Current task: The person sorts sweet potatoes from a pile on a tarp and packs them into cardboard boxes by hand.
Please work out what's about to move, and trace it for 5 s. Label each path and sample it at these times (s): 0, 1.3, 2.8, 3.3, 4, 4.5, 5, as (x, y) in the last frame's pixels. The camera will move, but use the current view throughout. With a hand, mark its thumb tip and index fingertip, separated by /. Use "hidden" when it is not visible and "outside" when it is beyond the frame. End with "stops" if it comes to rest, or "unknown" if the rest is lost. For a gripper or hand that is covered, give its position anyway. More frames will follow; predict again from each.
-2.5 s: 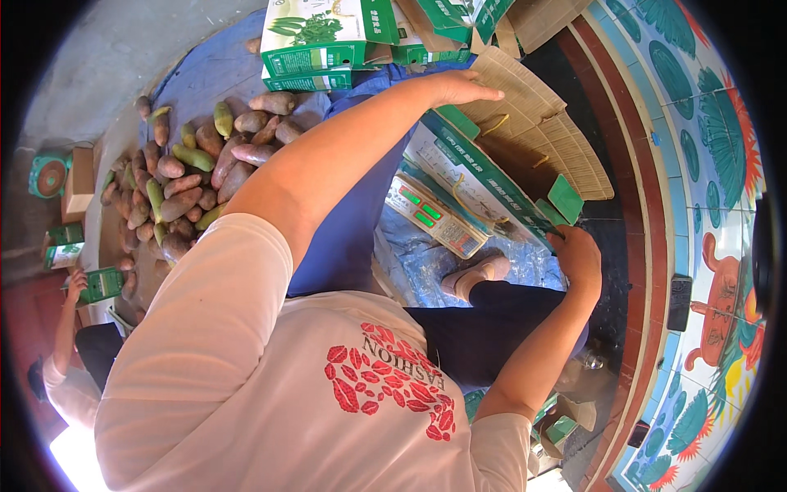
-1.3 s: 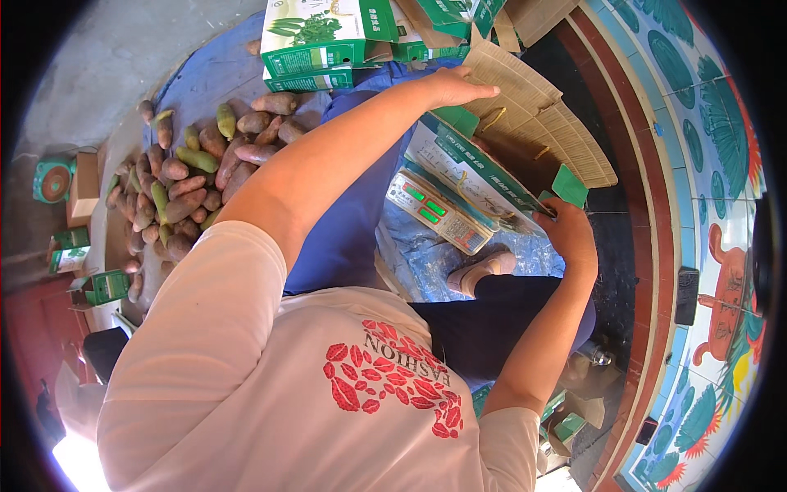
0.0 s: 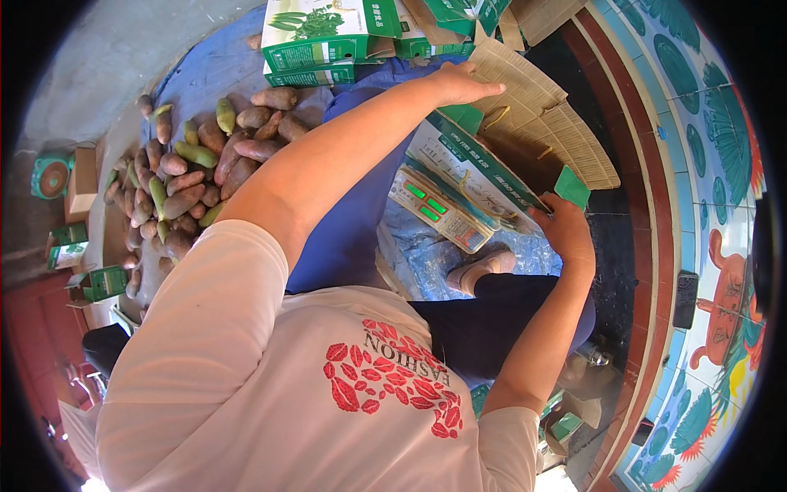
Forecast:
long green sweet potato: hidden hidden (213, 252) (211, 257) (210, 267) (225, 207) (265, 113)
left hand: (505, 93)/(468, 65) (474, 72)/(456, 58) (279, 245)/(270, 241) (244, 236)/(233, 225) (240, 251)/(226, 233) (230, 234)/(219, 222) (248, 113)/(234, 106)
right hand: (533, 211)/(540, 203) (515, 206)/(524, 203) (527, 197)/(532, 194) (532, 199)/(537, 198) (530, 204)/(535, 199) (524, 190)/(532, 187) (502, 204)/(509, 198)

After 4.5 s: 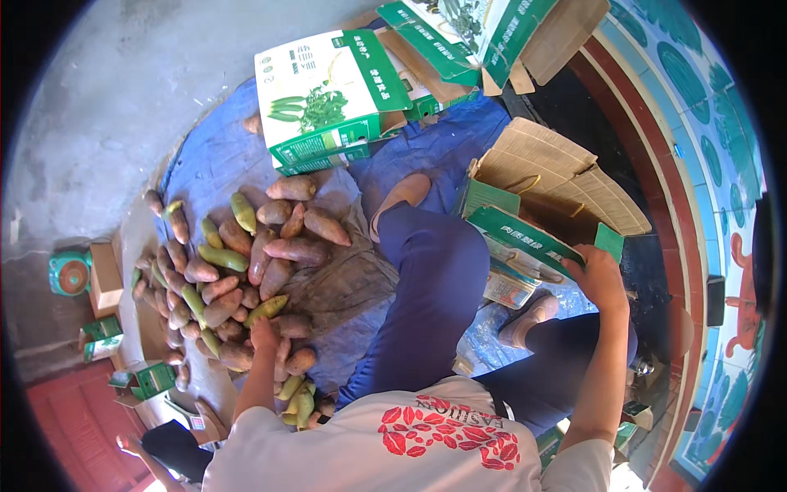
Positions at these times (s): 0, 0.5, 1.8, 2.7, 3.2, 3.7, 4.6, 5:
green and white cardboard box: (545, 212) (546, 218) (565, 229) (570, 232) (579, 237) (578, 235) (570, 234) (571, 233)
long green sweet potato: (271, 312) (294, 223) (538, 217) stops
green and white cardboard box: hidden hidden hidden (628, 490) (628, 490) (596, 404) (640, 324) (638, 295)
left hand: (277, 329)/(263, 318) (277, 229)/(259, 221) (541, 211)/(544, 191) (521, 176)/(514, 162) (521, 175)/(514, 161) (524, 180)/(516, 168) (514, 177)/(506, 165) (514, 177)/(504, 165)
right hand: (567, 263)/(573, 255) (549, 281)/(554, 271) (537, 282)/(544, 275) (565, 273)/(572, 265) (610, 269)/(617, 262) (593, 387)/(609, 385) (649, 346)/(651, 343) (625, 315)/(624, 312)

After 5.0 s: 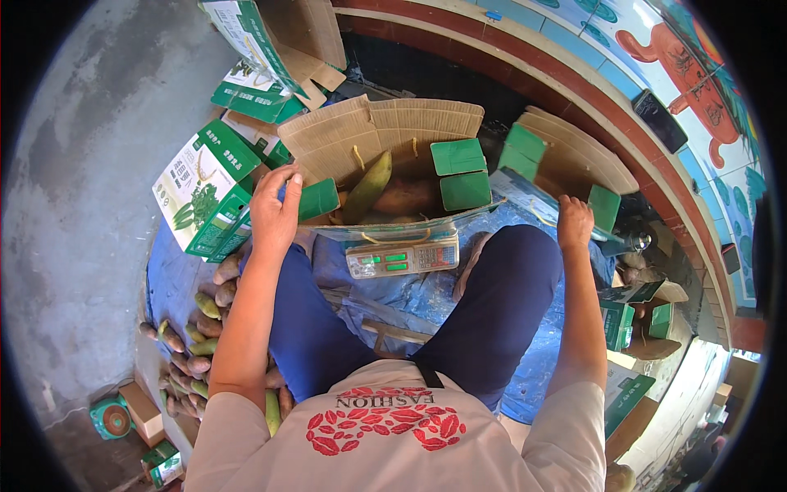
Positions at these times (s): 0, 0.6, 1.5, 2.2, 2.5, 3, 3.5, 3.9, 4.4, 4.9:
green and white cardboard box: (390, 178) (386, 176) (372, 179) (375, 171) (375, 173) (384, 170) (389, 169) stops
green and white cardboard box: (627, 406) (627, 406) (627, 406) (627, 406) (627, 406) (627, 406) (627, 406) (614, 400) (546, 431) (537, 291)
left hand: (298, 177)/(295, 172) (294, 175)/(292, 169) (289, 173)/(286, 168) (320, 207)/(309, 193) (318, 239)/(313, 219) (298, 226)/(297, 216) (307, 219)/(305, 211) stops
right hand: (566, 206)/(563, 204) (477, 216)/(480, 160) (299, 289)/(312, 206) (425, 107)/(428, 91) (415, 123)/(415, 118) (572, 223)/(586, 199) (596, 393)/(620, 384) (609, 403)/(607, 405) (587, 360)/(585, 360) (536, 273)/(546, 249)

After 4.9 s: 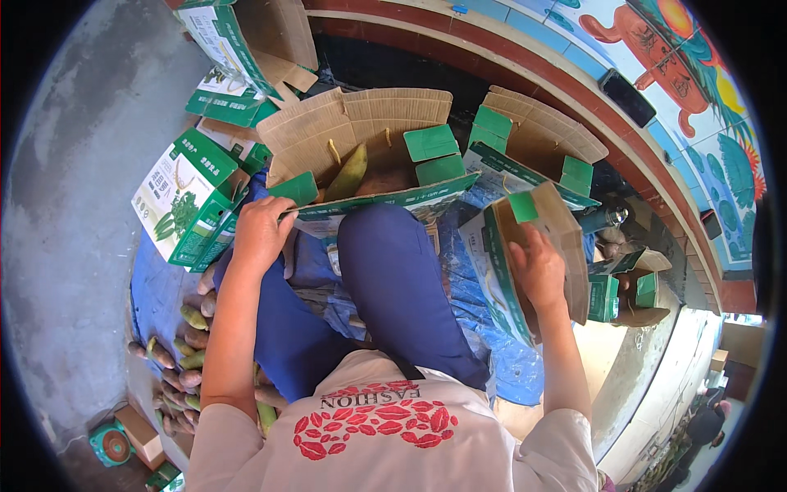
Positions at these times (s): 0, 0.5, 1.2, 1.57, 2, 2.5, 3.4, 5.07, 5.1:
green and white cardboard box: (369, 164) (364, 162) (365, 162) (364, 162) (366, 165) (359, 147) (370, 158) stops
green and white cardboard box: (535, 150) (535, 150) (538, 138) (536, 147) (582, 167) (680, 83) hidden (197, 123) (197, 123)
green and white cardboard box: (523, 261) (516, 255) (514, 221) (510, 222) (551, 252) (597, 197) (123, 134) (189, 185) (188, 183)
left hand: (293, 216)/(292, 207) (294, 219)/(292, 208) (297, 217)/(296, 208) (297, 214)/(295, 206) (309, 215)/(305, 210) (327, 205)/(316, 190) (170, 273)/(146, 253) (173, 225)/(175, 226) (173, 224)/(174, 227)
right hand: (518, 252)/(526, 227) (575, 270)/(580, 261) (541, 192)/(547, 167) (535, 194)/(543, 185) (596, 223)/(605, 221) (731, 237)/(733, 240) (137, 8)/(154, 4) (250, 183)/(236, 171) (267, 174)/(252, 161)

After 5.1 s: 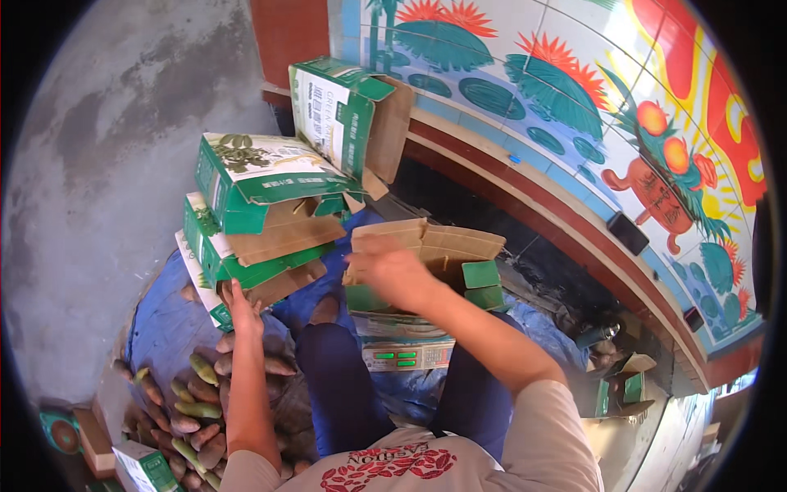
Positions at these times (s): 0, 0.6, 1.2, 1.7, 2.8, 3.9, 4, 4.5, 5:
green and white cardboard box: (437, 271) (437, 271) (437, 271) (425, 280) (419, 285) (542, 383) (543, 408) (554, 452) (554, 452)
green and white cardboard box: (255, 246) (262, 252) (278, 260) stops
left hand: (232, 279)/(225, 280) (281, 264)/(260, 256) (381, 305)/(374, 284) (381, 320)/(378, 312) (380, 320)/(380, 311) (510, 396)/(505, 396) (513, 421)/(508, 420) (489, 345)/(496, 337) (366, 274)/(366, 262)
right hand: (364, 275)/(354, 260) (535, 321)/(536, 315) (511, 381)/(511, 380) (505, 311)/(510, 307) (455, 246)/(454, 246) (579, 384)/(583, 385) (583, 405)/(586, 406) (585, 393)/(584, 392) (483, 402)/(482, 402)

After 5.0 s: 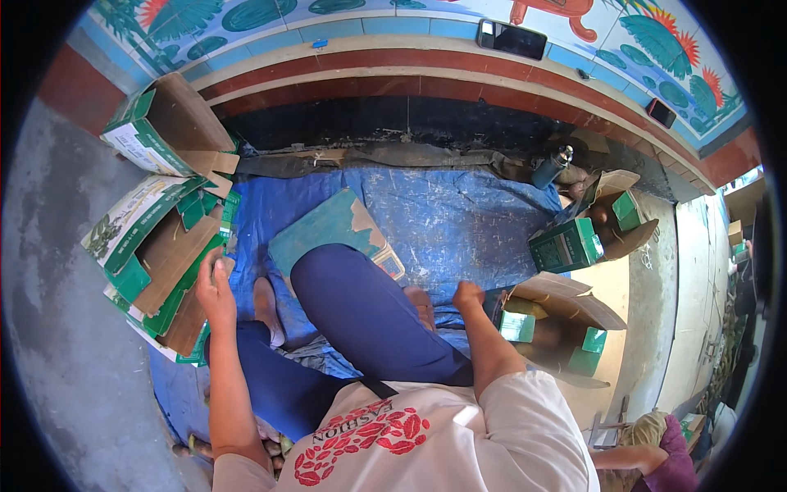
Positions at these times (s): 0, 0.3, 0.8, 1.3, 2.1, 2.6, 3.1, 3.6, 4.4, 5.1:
green and white cardboard box: (553, 330) (554, 331) (591, 356) (547, 429) (547, 429) (547, 429) (547, 429) hidden hidden hidden
green and white cardboard box: (150, 236) (150, 236) (150, 236) (150, 236) (150, 236) (150, 236) (150, 236) (150, 236) (150, 235) (117, 277)
left hand: (218, 262)/(218, 250) (226, 261)/(226, 250) (225, 260)/(228, 253) (238, 263)/(232, 256) (231, 264)/(222, 257) (220, 258)/(216, 251) (223, 252)/(219, 247) (233, 233)/(226, 223) (110, 280)/(108, 270) (32, 319)/(31, 318)
right hand: (460, 293)/(461, 292) (471, 309)/(471, 308) (522, 339)/(524, 335) (519, 266)/(522, 266) (325, 186)/(322, 182) (342, 168)/(343, 165) (342, 160)/(344, 158) (349, 170)/(347, 170) (357, 167)/(356, 170) (333, 175)/(333, 176)

